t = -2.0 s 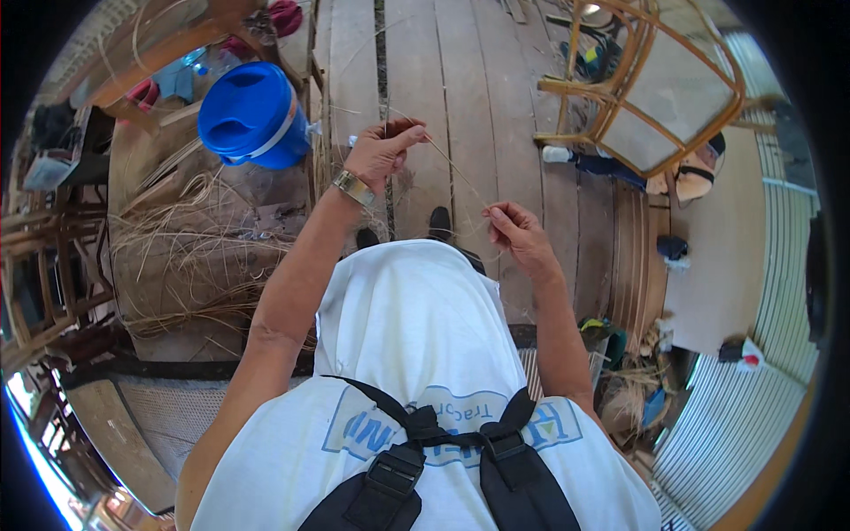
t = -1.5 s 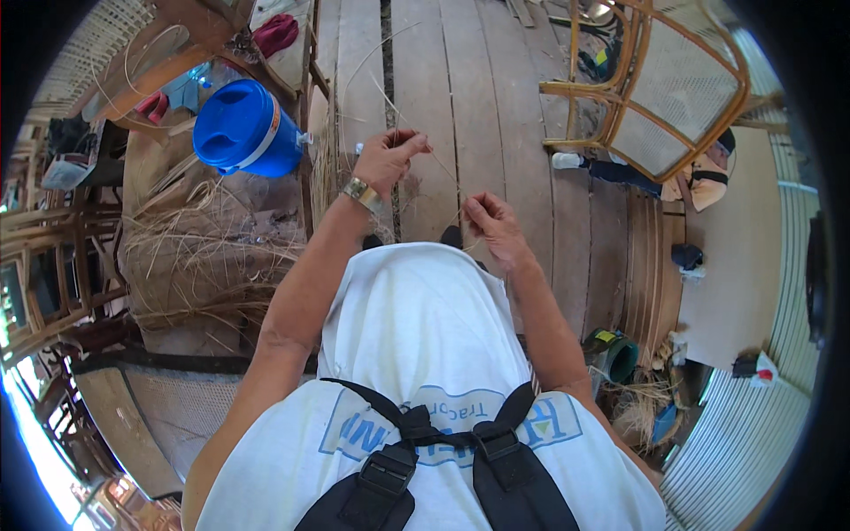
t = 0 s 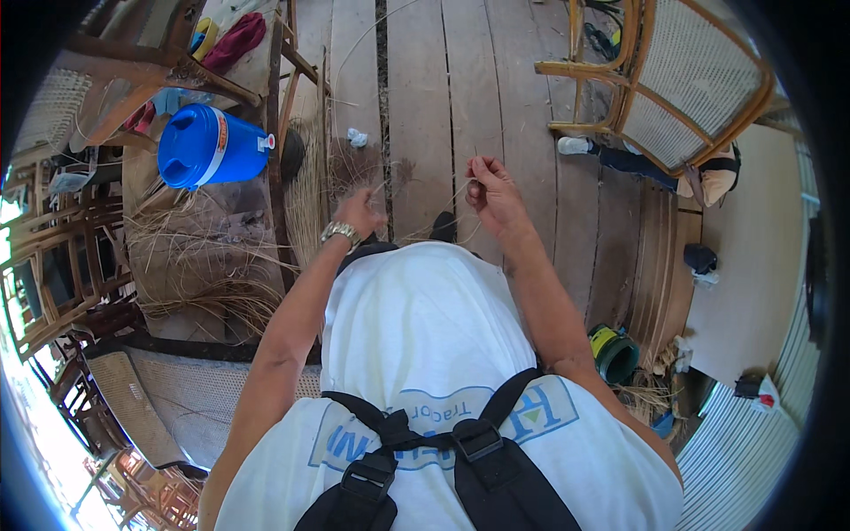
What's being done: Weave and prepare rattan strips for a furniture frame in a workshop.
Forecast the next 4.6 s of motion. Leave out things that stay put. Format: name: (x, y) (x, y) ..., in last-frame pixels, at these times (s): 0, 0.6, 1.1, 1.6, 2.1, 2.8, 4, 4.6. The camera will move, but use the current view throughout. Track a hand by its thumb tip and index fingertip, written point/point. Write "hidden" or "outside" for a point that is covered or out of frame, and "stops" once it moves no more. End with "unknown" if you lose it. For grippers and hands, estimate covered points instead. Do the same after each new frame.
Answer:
thin rattan strip: (467, 181) (489, 164) (502, 173) (540, 195) (621, 196) (630, 260) (658, 329) (651, 346)
small metal knife: hidden hidden (375, 73) hidden hidden (639, 192) (666, 343) hidden
left hand: (391, 205)/(381, 200) (432, 106)/(431, 113) (406, 79)/(401, 81) (426, 68)/(419, 69) (561, 129)/(557, 128) (652, 192)/(646, 206) (663, 341)/(662, 339) (676, 333)/(672, 336)
right hand: (479, 161)/(474, 163) (550, 223)/(546, 227) (585, 269)/(586, 272) (610, 310)/(609, 311) (592, 289)/(594, 294) (620, 257)/(616, 254) (658, 330)/(655, 323) (652, 345)/(650, 340)

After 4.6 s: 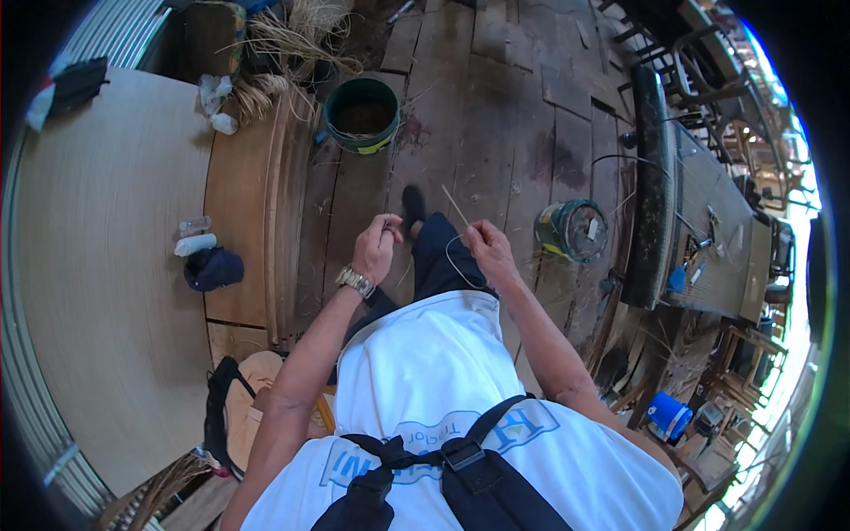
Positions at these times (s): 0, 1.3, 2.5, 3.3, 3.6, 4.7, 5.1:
thin rattan strip: (464, 226) (613, 170) (569, 170) (609, 176) (619, 175) (630, 122) (611, 97)
small metal knife: hidden hidden hidden (584, 100) (588, 99) (625, 87) (598, 65)
left hand: (389, 232)/(393, 223) (525, 33)/(522, 34) outside (582, 105)/(578, 102) (585, 103)/(581, 101) (631, 104)/(630, 106) (606, 80)/(606, 84)
right hand: (466, 230)/(463, 236) (642, 358)/(635, 366) (625, 289)/(619, 295) (628, 245)/(621, 249) (642, 241)/(636, 244) (631, 131)/(623, 133) (612, 107)/(605, 106)

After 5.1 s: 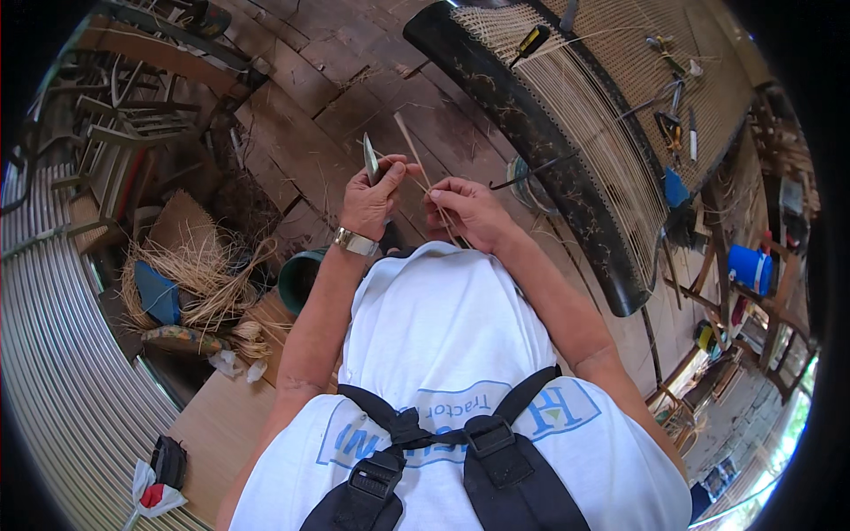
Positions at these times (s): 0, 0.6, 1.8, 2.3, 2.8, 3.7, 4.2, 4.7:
thin rattan strip: (424, 173) (416, 177) (397, 163) (408, 163) (412, 158) (421, 159) (414, 172) (461, 206)
small metal knife: (371, 161) (385, 154) (362, 152) (349, 161) (358, 146) (340, 162) (327, 120) (305, 118)
left hand: (396, 166)/(404, 162) (404, 166)/(405, 159) (385, 156)/(393, 154) (338, 144)/(358, 139) (381, 142)/(389, 138) (358, 170)/(362, 163) (365, 126)/(363, 130) (340, 117)/(337, 124)
right hand: (435, 192)/(430, 198) (430, 188)/(424, 193) (409, 182)/(411, 185) (420, 177)/(419, 179) (421, 173)/(419, 176) (425, 164)/(420, 172) (476, 216)/(475, 224) (571, 296)/(570, 297)

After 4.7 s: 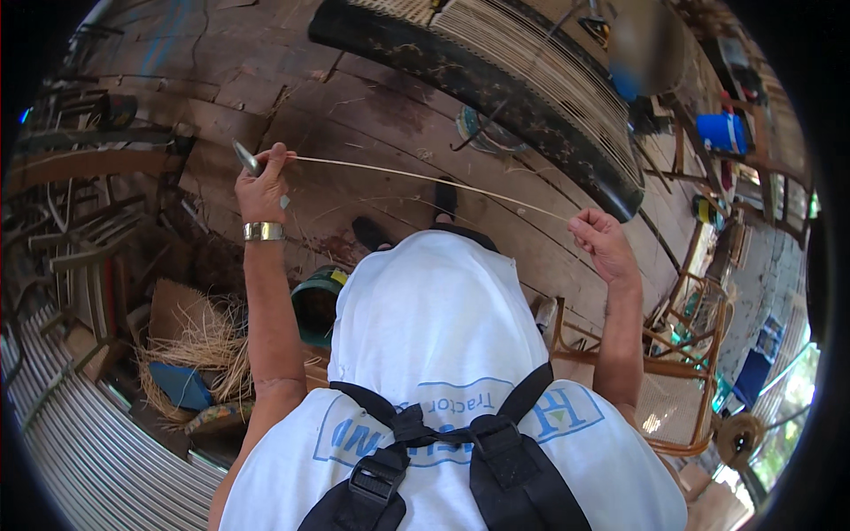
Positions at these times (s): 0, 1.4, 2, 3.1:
thin rattan strip: (436, 179) (444, 127) (388, 92) outside
small metal knife: (247, 159) (392, 98) (303, 18) outside
left hand: (280, 143)/(280, 151) (425, 106)/(417, 111) (327, 32)/(322, 34) outside
right hand: (574, 223)/(574, 224) (464, 141)/(460, 138) (461, 165)/(465, 173) outside

